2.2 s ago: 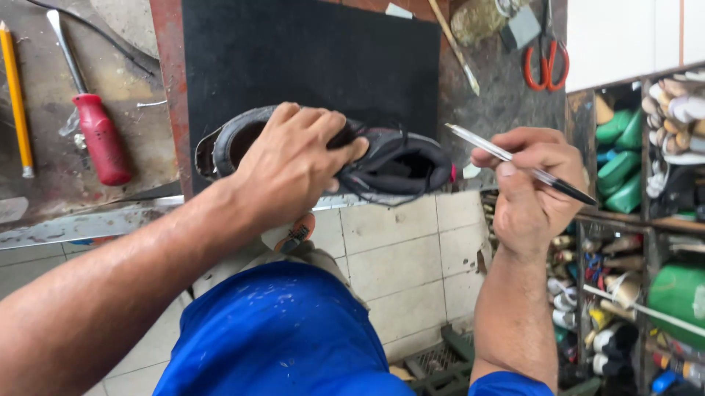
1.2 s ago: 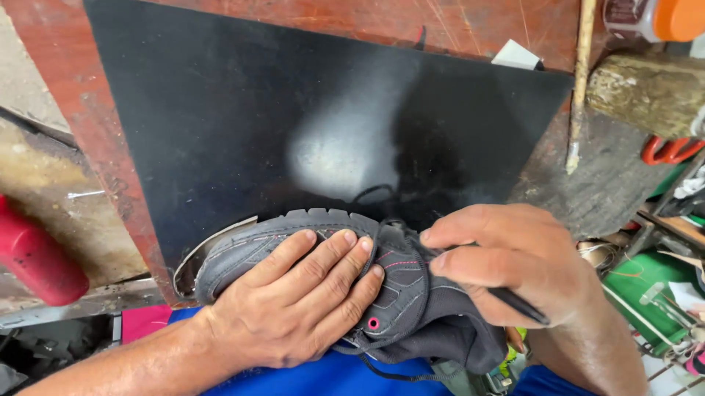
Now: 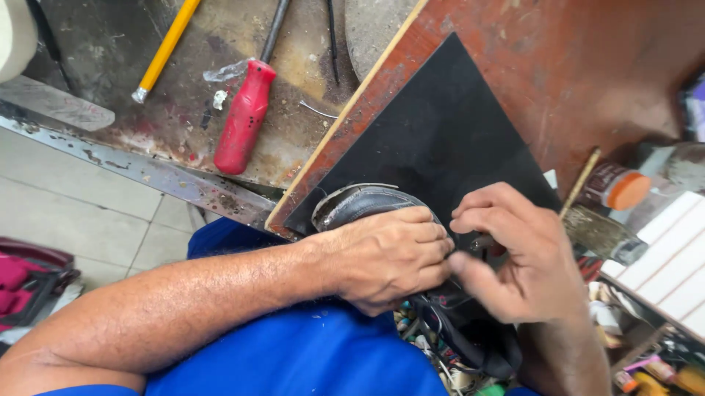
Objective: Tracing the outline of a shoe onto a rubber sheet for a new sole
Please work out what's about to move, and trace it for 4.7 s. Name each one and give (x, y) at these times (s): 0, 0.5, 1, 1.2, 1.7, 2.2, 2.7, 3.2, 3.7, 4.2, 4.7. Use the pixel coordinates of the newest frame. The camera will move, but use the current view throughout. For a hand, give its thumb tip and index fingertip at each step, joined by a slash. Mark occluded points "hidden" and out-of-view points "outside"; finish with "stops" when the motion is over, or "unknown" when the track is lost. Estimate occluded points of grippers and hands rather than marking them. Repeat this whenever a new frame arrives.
black sneaker with pink trim: (424, 275) (429, 303) (435, 300) (428, 288) (423, 290) (417, 306) (405, 313) (419, 301) (429, 287) (435, 264) (427, 274)
clear ballpoint pen with black cap: (485, 242) (460, 250) (442, 256) (444, 253) (444, 255) (435, 275) (419, 288) (438, 269) (489, 223) stops
worn gray sole piece: (342, 198) (342, 198) (342, 198) (345, 202) (353, 212) (362, 208) (366, 207) (375, 204) (385, 201) stops
left hand: (430, 287)/(450, 266) (407, 326)/(440, 295) (414, 349)/(426, 308) (351, 264)/(372, 264) (322, 246)/(351, 236) (338, 237)/(351, 235) (337, 238)/(354, 230) (380, 254)/(369, 218) (388, 229)/(384, 223) (390, 228)/(390, 207) (390, 227)/(381, 208)
right hand: (454, 252)/(456, 229) (426, 302)/(456, 218) (424, 266)/(414, 256) (430, 265)/(390, 239) (435, 262)/(392, 241) (411, 281)/(383, 251) (402, 290)/(376, 255) (411, 277)/(387, 246) (424, 262)/(396, 239) (428, 252)/(399, 236) (425, 255)/(398, 241)

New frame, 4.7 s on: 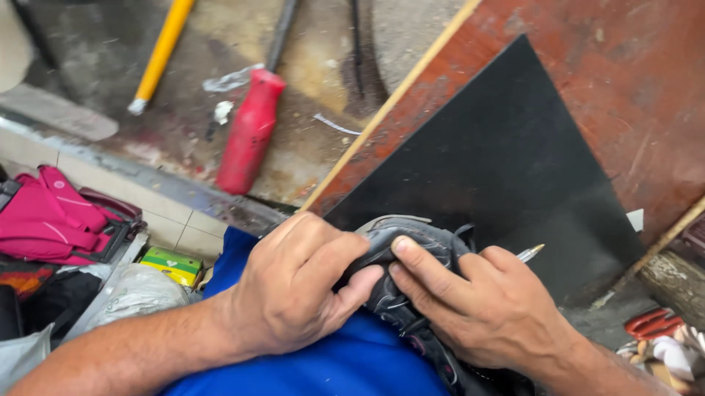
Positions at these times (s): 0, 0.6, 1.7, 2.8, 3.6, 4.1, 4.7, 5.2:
black sneaker with pink trim: (424, 319) (445, 307) (450, 272) (449, 272) (432, 324) (503, 279) (639, 192) (639, 192)
clear ballpoint pen with black cap: (512, 264) (502, 271) (461, 282) (481, 273) hidden hidden outside (489, 315)
worn gray sole piece: (380, 224) (335, 259) (324, 258) (341, 266) (359, 249) (351, 233) (366, 261) (382, 242)
left hand: (376, 266)/(368, 241) (361, 287)/(330, 279) (311, 257)/(310, 258) (320, 248)/(315, 247) (339, 265)/(334, 251) (321, 257)/(324, 236) (343, 259)/(329, 252) (343, 266)/(374, 226)
right hand: (425, 294)/(396, 271) (437, 298)/(393, 265) (448, 293)/(399, 260) (426, 299)/(456, 260) (430, 344)/(448, 315) unknown

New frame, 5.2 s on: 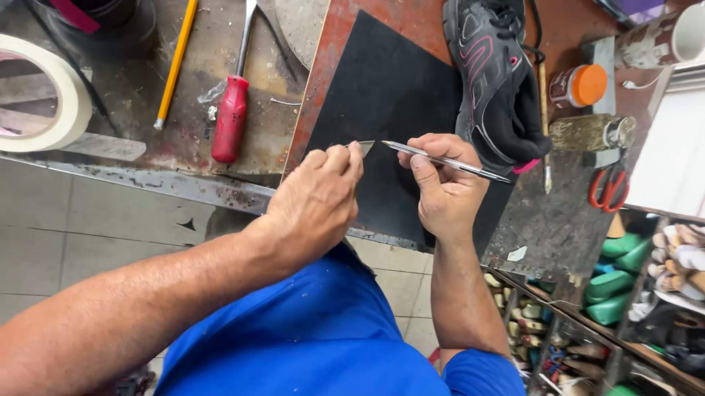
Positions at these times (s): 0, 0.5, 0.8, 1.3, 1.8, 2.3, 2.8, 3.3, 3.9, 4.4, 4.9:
clear ballpoint pen with black cap: (446, 161) (427, 138) (392, 132) (394, 129) (365, 136) (331, 146) (366, 136) (409, 133) (344, 138) (360, 138) (367, 234)
worn gray sole piece: (359, 152) (336, 158) (326, 159) (332, 156) (319, 158) (324, 158) (329, 159) (352, 156) (330, 157) (339, 153) (366, 146)
left hand: (344, 193)/(352, 156) (339, 203)/(344, 165) (338, 204)/(343, 163) (339, 208)/(339, 167) (346, 208)/(339, 162) (373, 241)/(352, 176) (369, 238)/(346, 169) (364, 236)/(346, 169) (367, 223)/(351, 170) (368, 222)/(353, 168) (352, 183)/(344, 156)
right hand: (416, 153)/(426, 151) (393, 137)/(401, 128) (360, 134)/(359, 128) (357, 134)/(352, 132) (331, 141)/(325, 139) (300, 158)/(295, 156) (334, 145)/(329, 145) (372, 137)/(371, 138) (312, 147)/(308, 146) (311, 159)/(311, 155) (346, 217)/(346, 214)

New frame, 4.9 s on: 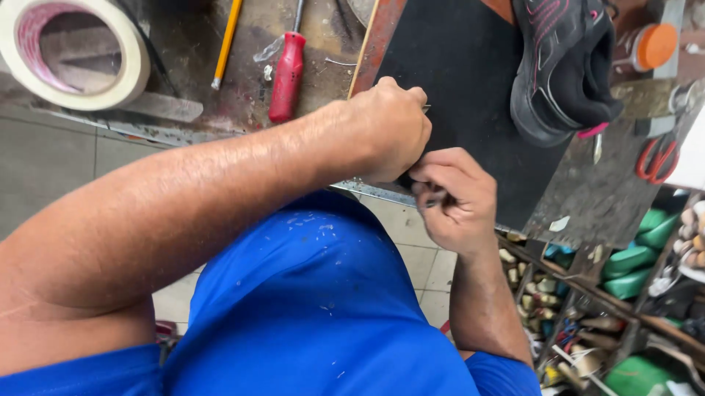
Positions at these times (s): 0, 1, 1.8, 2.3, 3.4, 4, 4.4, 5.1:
clear ballpoint pen with black cap: (432, 198) (370, 196) (443, 235) (418, 216) (377, 195) (367, 200) (399, 209) (408, 221)
worn gray sole piece: (424, 110) hidden (376, 154) (376, 157) (398, 123) (398, 123) (393, 134) (372, 158)
left hand: (409, 149)/(398, 122) (377, 133)/(391, 134) (379, 117)/(385, 129) (373, 123)/(385, 132) (369, 152)/(386, 125) (373, 156)/(376, 128) (370, 159)/(389, 124) (396, 125)/(410, 114)
right hand: (411, 181)/(410, 179) (389, 194)/(382, 162) (411, 203)/(411, 212) (390, 191)/(390, 194) (349, 155)/(353, 159) (348, 158)/(344, 162) (374, 176)/(374, 185) (384, 190)/(385, 197)

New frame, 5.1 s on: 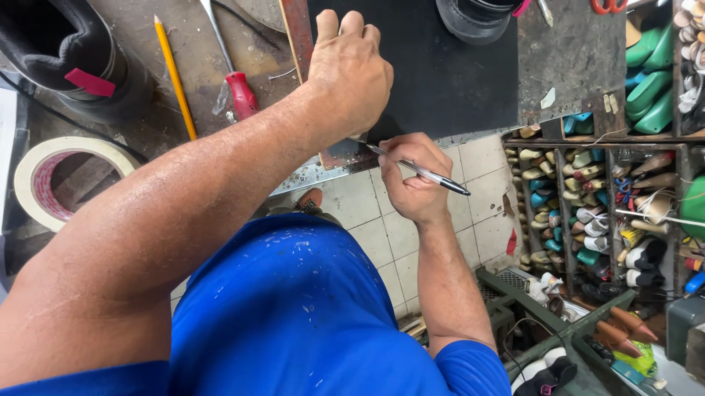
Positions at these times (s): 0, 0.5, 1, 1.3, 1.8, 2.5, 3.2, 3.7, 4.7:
black sneaker with pink trim: (480, 17) (480, 17) (480, 17) (480, 17) (480, 17) (480, 17) outside stops
clear ballpoint pen with black cap: (416, 168) (412, 171) (386, 160) (379, 155) (465, 204) (504, 170) outside outside (428, 109)
worn gray sole piece: (360, 135) (362, 134) (362, 121) (362, 113) (362, 98) (227, 76) (219, 77) (215, 80) (215, 80)
left hand: (363, 96)/(369, 80) (362, 99)/(371, 77) (353, 119)/(370, 73) (356, 97)/(370, 76) (346, 130)/(350, 110) (232, 102)/(216, 67) (224, 79)/(189, 59) (367, 140)/(341, 117) (360, 147)/(353, 137)
right hand: (383, 154)/(387, 160) (375, 154)/(379, 157) (351, 145)/(354, 151) (342, 142)/(345, 145) (437, 188)/(439, 184) (478, 158)/(481, 147) outside outside (397, 83)/(402, 88)

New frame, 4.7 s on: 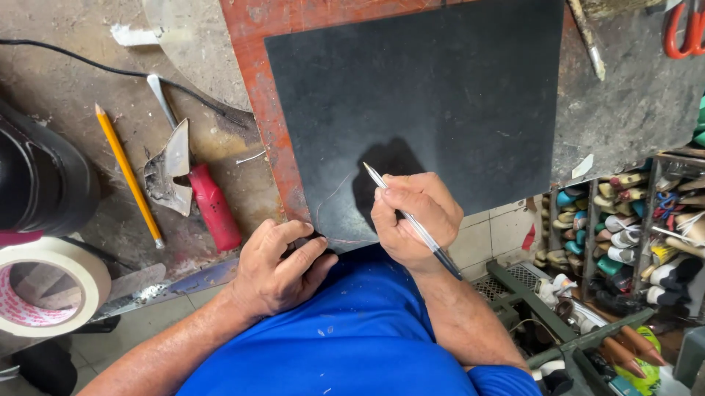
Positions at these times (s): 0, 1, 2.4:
clear ballpoint pen with black cap: (413, 221) (425, 217) (627, 110)
left hand: (332, 257)/(326, 240) (338, 255)/(325, 243) (359, 279)/(335, 281)
right hand: (380, 186)/(383, 196) (413, 179)/(408, 186) (643, 107)/(626, 91)

